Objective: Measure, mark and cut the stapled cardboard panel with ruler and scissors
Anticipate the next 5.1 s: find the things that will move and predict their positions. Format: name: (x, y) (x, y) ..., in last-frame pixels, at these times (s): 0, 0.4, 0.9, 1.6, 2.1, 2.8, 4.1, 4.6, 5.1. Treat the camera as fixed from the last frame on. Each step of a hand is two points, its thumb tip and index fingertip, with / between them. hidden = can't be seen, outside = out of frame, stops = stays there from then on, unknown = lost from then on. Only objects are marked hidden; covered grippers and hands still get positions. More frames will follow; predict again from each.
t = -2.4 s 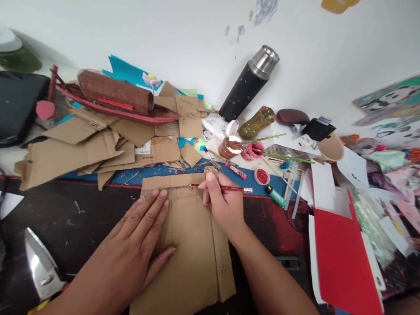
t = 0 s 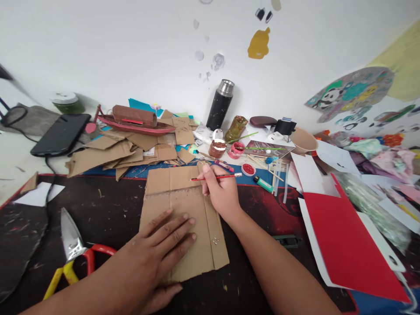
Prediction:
clear plastic ruler: (178, 193) (180, 191) (180, 197) (182, 199) (179, 205) (179, 203) (178, 200) stops
left hand: (177, 275)/(198, 238) (179, 238)/(179, 202) (183, 277)/(181, 212) (181, 271)/(185, 212) (175, 259)/(177, 218) (172, 255)/(172, 214) (171, 251)/(172, 210) (170, 251)/(174, 206) (170, 251)/(174, 207)

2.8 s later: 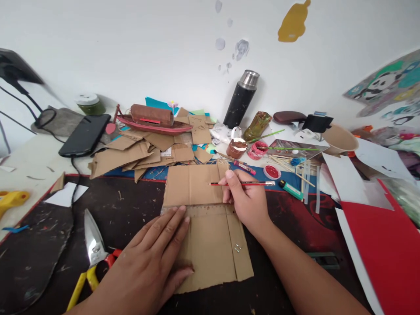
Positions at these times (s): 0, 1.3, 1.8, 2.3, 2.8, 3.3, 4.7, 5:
red pencil with eraser: (242, 184) (241, 184) (238, 183) (236, 182) (240, 187) (237, 189) (233, 188) (233, 188)
right hand: (226, 169)/(220, 187) (224, 170)/(217, 187) (223, 171)/(216, 187) (222, 170)/(215, 187) (223, 175)/(216, 192) (221, 175)/(216, 195) stops

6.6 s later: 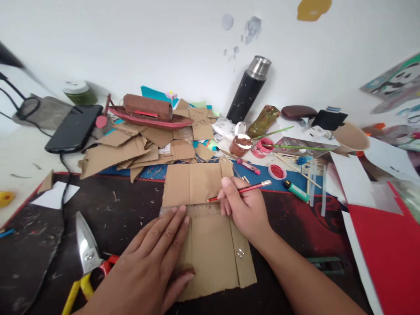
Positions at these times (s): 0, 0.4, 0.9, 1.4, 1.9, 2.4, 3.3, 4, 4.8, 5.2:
stapled brown cardboard panel: (203, 222) (204, 223) (203, 223) (202, 223) (204, 223) (202, 223) (200, 222) (200, 222) (204, 230) (205, 232)
left hand: (191, 264)/(192, 221) (193, 265)/(194, 220) (192, 263)/(196, 218) (192, 266)/(196, 219) (191, 265)/(193, 221) (190, 266)/(194, 219) (191, 270)/(194, 220) (190, 269)/(193, 221) (195, 269)/(198, 222) (195, 273)/(200, 227)
right hand: (223, 177)/(219, 200) (223, 176)/(221, 199) (224, 176)/(221, 199) (223, 177)/(219, 199) (223, 177)/(220, 199) (221, 179)/(217, 200) (222, 177)/(218, 199) (221, 177)/(218, 199) (229, 171)/(223, 193) (232, 171)/(225, 192)

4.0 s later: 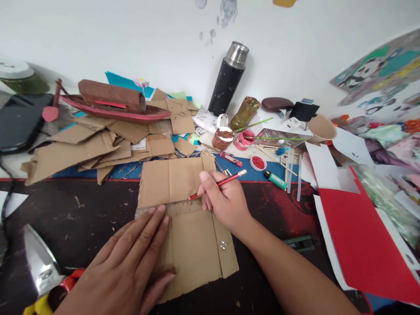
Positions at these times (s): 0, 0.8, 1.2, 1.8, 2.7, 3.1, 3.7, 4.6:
stapled brown cardboard panel: (181, 220) (183, 228) (184, 230) (185, 228) (184, 226) stops
clear plastic ruler: (178, 208) (180, 211) (181, 215) (183, 219) (182, 226) (182, 230) stops
red pencil with eraser: (217, 185) (219, 183) (224, 181) (226, 182) (224, 182) (224, 183) (221, 184) (220, 185)
left hand: (171, 269)/(172, 220) (176, 269)/(176, 221) (176, 273)/(178, 226) (183, 288)/(181, 226) (179, 297)/(178, 240) (181, 302)/(177, 242) (184, 300)/(179, 243) (181, 297)/(180, 247)
right hand: (200, 172)/(199, 195) (207, 165)/(204, 188) (210, 165)/(206, 187) (212, 164)/(207, 185) (209, 167)/(205, 188) (208, 167)/(205, 188) (204, 169)/(203, 190) (202, 169)/(201, 191)

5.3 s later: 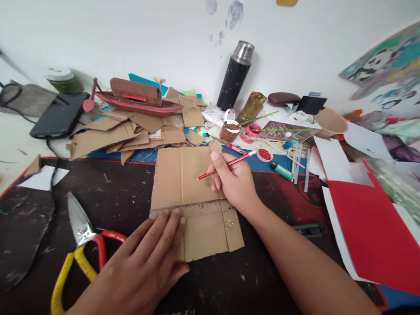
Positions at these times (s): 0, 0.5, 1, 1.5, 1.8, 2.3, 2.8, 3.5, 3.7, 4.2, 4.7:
red pencil with eraser: (226, 165) (222, 168) (237, 182) (234, 182) (236, 183) (234, 182) (233, 187) (229, 189) stops
right hand: (210, 149)/(209, 174) (208, 149)/(207, 176) (222, 164)/(220, 189) (218, 167)/(216, 189) (220, 168)/(217, 191) (218, 167)/(215, 189) (217, 174)/(215, 197) (213, 175)/(210, 198) stops

